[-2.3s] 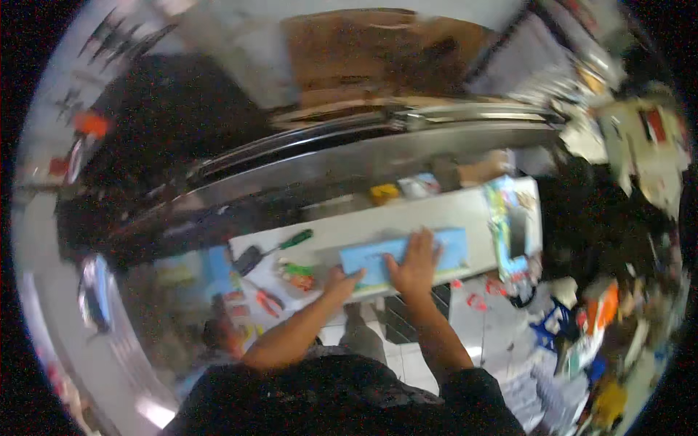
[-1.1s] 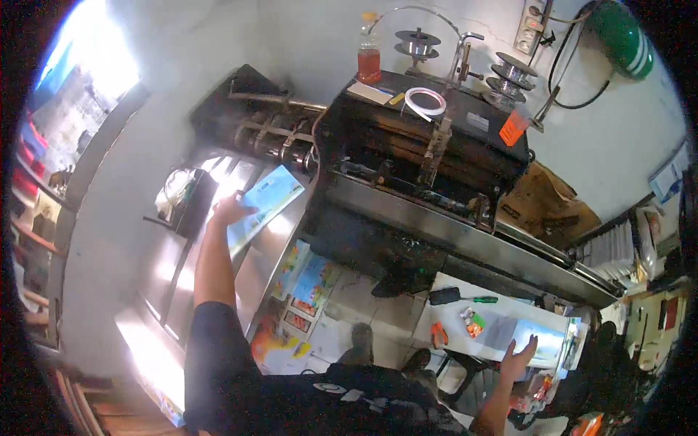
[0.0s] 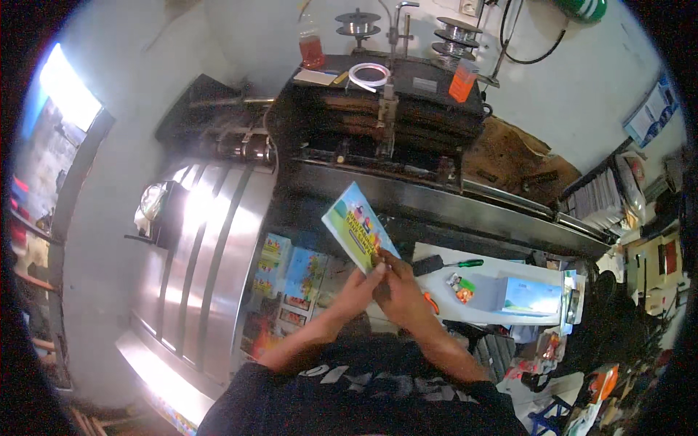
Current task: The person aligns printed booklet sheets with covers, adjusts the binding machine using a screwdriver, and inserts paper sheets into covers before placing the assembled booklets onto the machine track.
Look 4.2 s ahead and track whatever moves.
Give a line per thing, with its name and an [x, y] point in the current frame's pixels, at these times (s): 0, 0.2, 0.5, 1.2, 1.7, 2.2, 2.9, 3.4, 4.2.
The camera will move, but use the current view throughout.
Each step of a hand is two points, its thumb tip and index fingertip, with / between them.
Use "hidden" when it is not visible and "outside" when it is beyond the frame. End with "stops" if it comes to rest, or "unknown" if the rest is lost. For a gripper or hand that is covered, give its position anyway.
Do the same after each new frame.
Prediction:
blue illustrated booklet: [360, 229] [388, 229] [439, 240] [520, 175] [501, 206] [501, 209] [509, 207] stops
left hand: [384, 271]/[384, 254] [398, 270]/[401, 265] [438, 271]/[437, 269] [421, 268]/[419, 267] [402, 283]/[396, 282] [394, 287]/[389, 285] [334, 291]/[336, 291] [334, 276]/[336, 279] [372, 292]/[370, 293]
right hand: [375, 285]/[378, 257] [400, 289]/[415, 248] [448, 277]/[453, 251] [526, 208]/[525, 196] [510, 219]/[518, 202] [521, 216]/[529, 200] [519, 203]/[534, 193] [512, 263]/[523, 256] [478, 271]/[476, 264]

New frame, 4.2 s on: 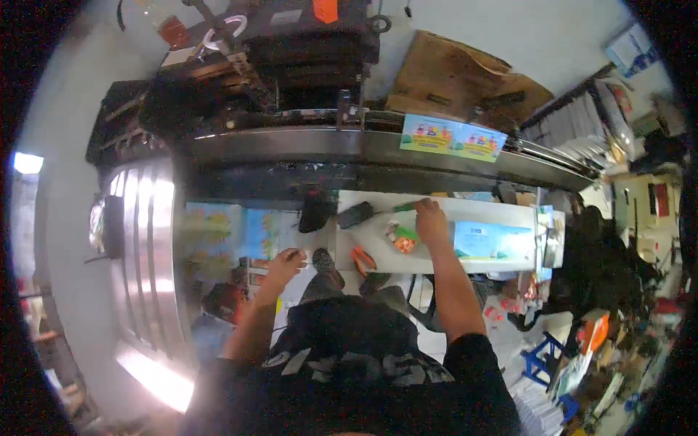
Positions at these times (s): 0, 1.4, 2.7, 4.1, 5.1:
green-handled screwdriver: [405, 207] [409, 211] [269, 145] [409, 209] [416, 211]
left hand: [300, 253]/[302, 253] [282, 286]/[282, 283] [263, 125]/[276, 118] [317, 237]/[314, 228] [298, 263]/[285, 261]
right hand: [421, 215]/[419, 206] [427, 207]/[420, 202] [266, 161]/[273, 155] [418, 218]/[425, 200] [476, 317]/[475, 323]

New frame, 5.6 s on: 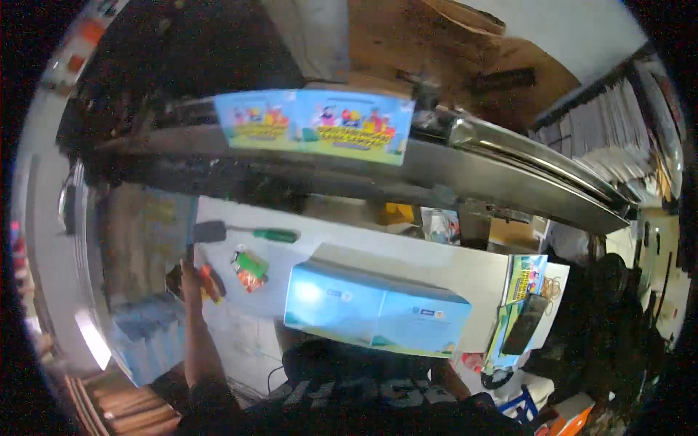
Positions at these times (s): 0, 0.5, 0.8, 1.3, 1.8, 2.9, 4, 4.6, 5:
blue illustrated booklet: [311, 124] [311, 124] [311, 124] [311, 124] [311, 124] [311, 124] [311, 124] [161, 118] [155, 139]
blue illustrated booklet: [377, 311] [377, 311] [377, 311] [370, 313] [396, 272] [543, 163] [338, 120] stops
left hand: [187, 261]/[194, 259] [182, 246]/[191, 245] [195, 243]/[187, 234] [174, 255]/[192, 243] [371, 352]/[369, 327] [267, 321]/[243, 310] [154, 171]/[160, 167] [150, 130]/[153, 130] [146, 150]/[149, 151]
right hand: [438, 363]/[443, 363] [425, 343]/[424, 333] [373, 360]/[383, 331] [390, 362]/[385, 341] [425, 275]/[424, 247] [551, 226]/[550, 204] [348, 359]/[347, 352] [340, 343]/[337, 336] [338, 345]/[335, 337]

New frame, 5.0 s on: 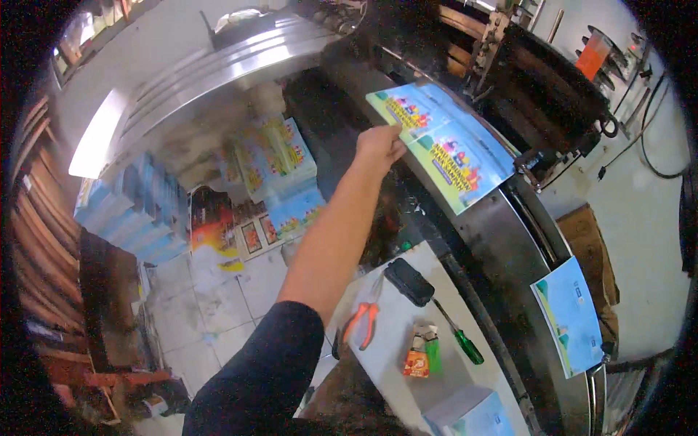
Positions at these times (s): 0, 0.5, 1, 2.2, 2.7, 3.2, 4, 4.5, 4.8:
blue illustrated booklet: [438, 142] [357, 401] outside hidden [592, 378] [468, 158] stops
left hand: [401, 125]/[399, 129] [291, 367]/[308, 303] outside/[337, 425] outside [384, 404]/[396, 391] [428, 389]/[433, 370] [433, 394]/[437, 378] stops

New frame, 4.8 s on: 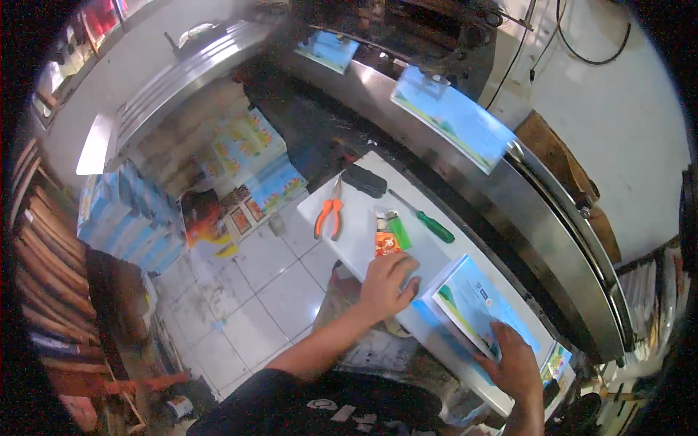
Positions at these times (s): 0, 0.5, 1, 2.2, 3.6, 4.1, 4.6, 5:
blue illustrated booklet: [485, 313] [484, 311] [525, 282] [409, 39] stops
blue illustrated booklet: hidden hidden [464, 317] [516, 320] [253, 29] stops
blue illustrated booklet: hidden hidden hidden [442, 284] [592, 273] [532, 188] stops
blue illustrated booklet: hidden hidden hidden hidden [482, 319] [482, 319] [481, 315] [633, 243]
left hand: [414, 281]/[413, 263] [413, 283]/[415, 265] [414, 284]/[418, 267] [393, 282]/[399, 262] [409, 281]/[415, 268] [405, 284]/[412, 267] [398, 281]/[403, 264] [397, 278]/[403, 263]
right hand: [479, 360]/[497, 326] [483, 363]/[500, 327] [584, 304]/[585, 297] [572, 323]/[571, 311] [621, 313]/[627, 299] [581, 333]/[584, 315] [504, 353]/[510, 335] [634, 294]/[639, 272]

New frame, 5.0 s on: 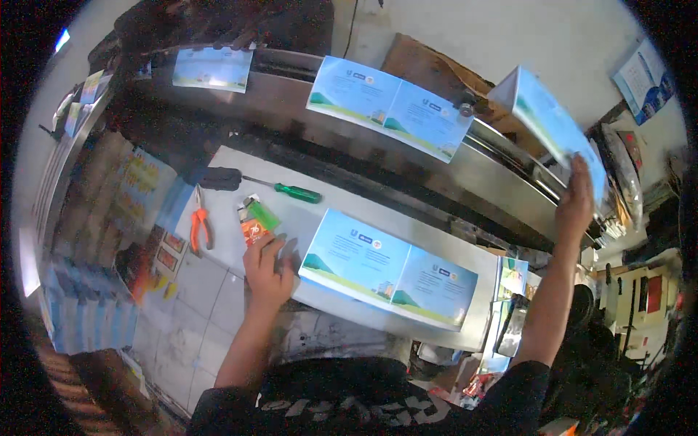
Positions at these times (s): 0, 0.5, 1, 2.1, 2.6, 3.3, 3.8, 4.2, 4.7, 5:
blue illustrated booklet: [551, 125] [526, 178] [526, 178] [526, 178] [526, 178] [526, 178] [526, 178] hidden hidden hidden
blue illustrated booklet: [389, 268] [389, 268] [380, 263] [195, 74] [195, 74] [195, 74] [195, 74] [195, 74] [195, 74] hidden
blue illustrated booklet: hidden hidden hidden [381, 264] [492, 185] [369, 107] stops
blue illustrated booklet: hidden hidden hidden hidden [377, 272] [377, 272] [447, 214] [525, 177] [488, 158] [488, 158]
blue illustrated booklet: hidden hidden hidden hidden hidden hidden [377, 271] [377, 271] [377, 271] [388, 257]
left hand: [283, 258]/[281, 241] [284, 262]/[281, 243] [290, 263]/[284, 243] [290, 261]/[289, 244] [294, 258]/[294, 244] [293, 260]/[291, 247] [293, 262]/[291, 247] [295, 258]/[293, 245] [295, 258]/[294, 244] [370, 314]/[368, 282]
right hand: [577, 183]/[574, 156] [423, 295]/[433, 266] [397, 313]/[402, 275] [404, 304]/[419, 265] [563, 212]/[562, 189] [427, 292]/[443, 246] [525, 227]/[521, 208] [545, 213]/[539, 196] [401, 317]/[408, 278] [439, 241]/[436, 230]

